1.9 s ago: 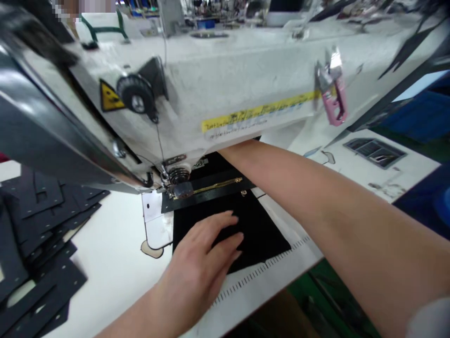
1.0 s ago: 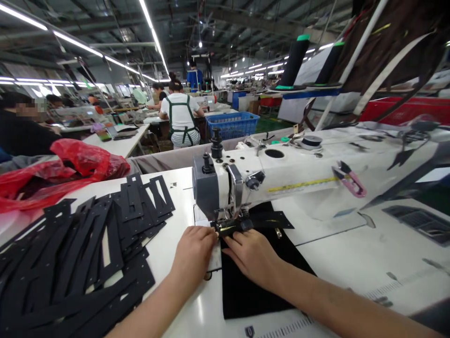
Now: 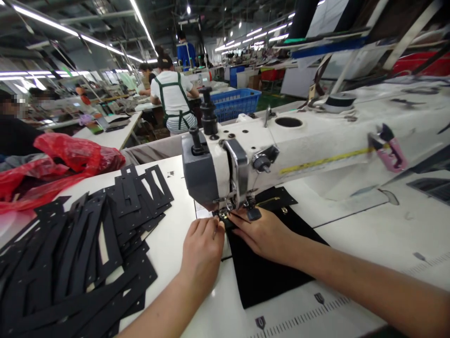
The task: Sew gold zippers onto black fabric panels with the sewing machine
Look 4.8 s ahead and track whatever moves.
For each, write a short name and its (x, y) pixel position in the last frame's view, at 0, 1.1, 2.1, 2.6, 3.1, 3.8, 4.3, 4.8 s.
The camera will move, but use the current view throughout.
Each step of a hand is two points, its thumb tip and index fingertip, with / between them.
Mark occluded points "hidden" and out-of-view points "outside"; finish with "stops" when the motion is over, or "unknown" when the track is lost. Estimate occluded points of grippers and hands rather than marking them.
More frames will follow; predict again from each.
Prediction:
black fabric panel with gold zipper: (264, 214) (263, 212) (259, 210) (246, 251) (244, 270) (262, 282) (256, 264) (267, 280)
left hand: (221, 231)/(224, 227) (217, 227)/(222, 225) (215, 223)/(221, 225) (216, 246)/(223, 242) (217, 257)/(222, 251) (240, 271)/(254, 266) (239, 239)/(245, 242) (228, 308)/(248, 294)
right hand: (236, 229)/(230, 224) (235, 220)/(223, 218) (231, 218)/(226, 221) (264, 305)/(249, 292) (274, 332)/(256, 310) (293, 266)/(274, 255) (247, 327)/(234, 323) unknown

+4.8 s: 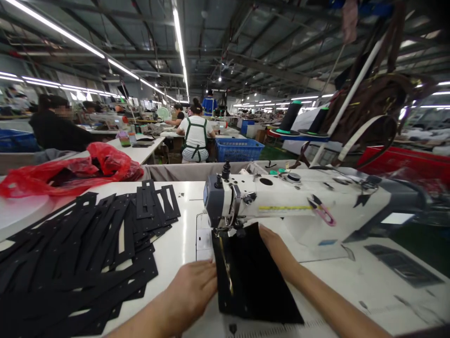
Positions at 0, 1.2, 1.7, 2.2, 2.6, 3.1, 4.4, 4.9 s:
black fabric panel with gold zipper: (245, 274) (243, 283) (243, 279) (236, 280) (236, 283) (235, 274) (241, 264) (241, 247)
left hand: (218, 285)/(231, 284) (215, 270)/(226, 256) (216, 268)/(225, 255) (216, 265)/(227, 256) (217, 268)/(226, 258) (216, 260)/(226, 250) (223, 311)/(236, 298) (226, 280)/(234, 280)

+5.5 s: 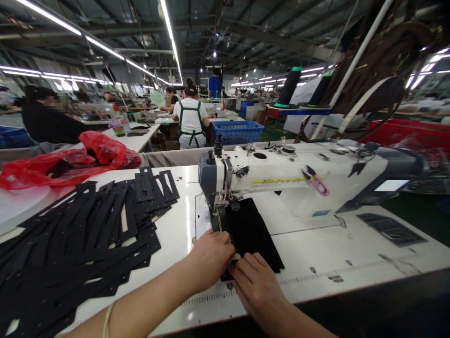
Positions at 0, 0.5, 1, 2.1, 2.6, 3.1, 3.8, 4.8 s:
black fabric panel with gold zipper: (240, 235) (241, 235) (239, 235) (235, 233) (231, 235) (229, 229) (227, 225) (224, 219)
left hand: (229, 257)/(233, 262) (226, 259)/(236, 255) (220, 239)/(231, 231) (224, 252)/(225, 233) (226, 255)/(224, 231) (223, 256)/(222, 234) (223, 236)/(219, 221) (217, 223)/(216, 211)
right hand: (237, 272)/(228, 270) (237, 271)/(229, 272) (235, 270)/(226, 266) (228, 262)/(226, 254) (232, 246)/(224, 224) (230, 245)/(222, 226) (225, 230)/(218, 216) (222, 215)/(217, 212)

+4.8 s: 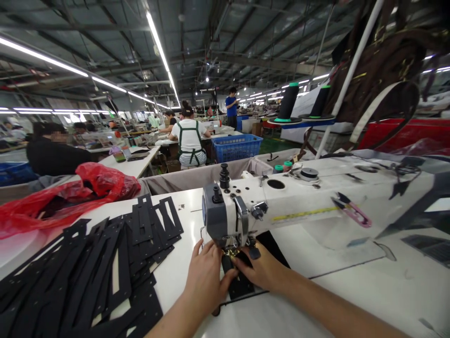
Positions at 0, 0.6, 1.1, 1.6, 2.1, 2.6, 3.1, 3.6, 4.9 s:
black fabric panel with gold zipper: (240, 263) (244, 261) (249, 259) (246, 257) (248, 257) (248, 250) (239, 254) (235, 257) (230, 255)
left hand: (232, 270)/(230, 252) (235, 268)/(236, 275) (234, 269)/(237, 274) (226, 300)/(239, 284) (229, 288)/(238, 285) (229, 272)/(236, 273) (227, 275)/(231, 269) (226, 266)/(232, 264) (226, 257)/(227, 262)
right hand: (237, 257)/(230, 252) (237, 248)/(240, 252) (237, 242)/(240, 247) (247, 289)/(235, 280) (244, 289)/(233, 283) (241, 274)/(230, 269) (246, 272)/(233, 264) (243, 262)/(233, 259) (240, 257)/(228, 255)

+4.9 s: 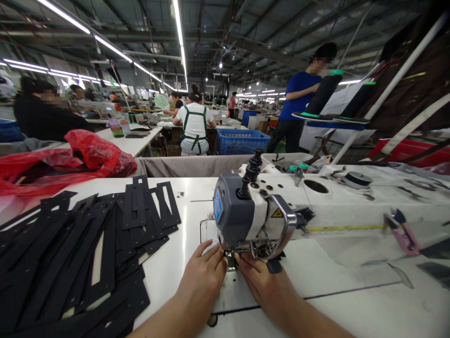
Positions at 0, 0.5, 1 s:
black fabric panel with gold zipper: (233, 257) (238, 260) (276, 279)
left hand: (229, 260)/(228, 264) (226, 261)/(226, 265) outside/(257, 306)
right hand: (247, 262)/(232, 257) (247, 264)/(244, 253) outside

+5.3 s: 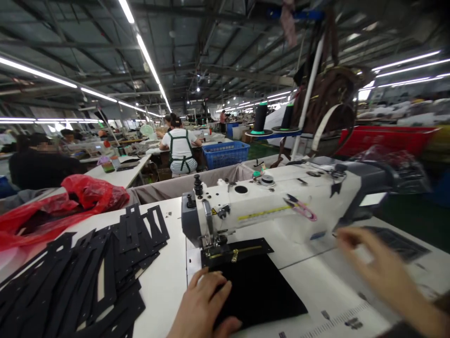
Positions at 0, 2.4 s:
left hand: (237, 313)/(235, 281) (266, 317)/(284, 302)

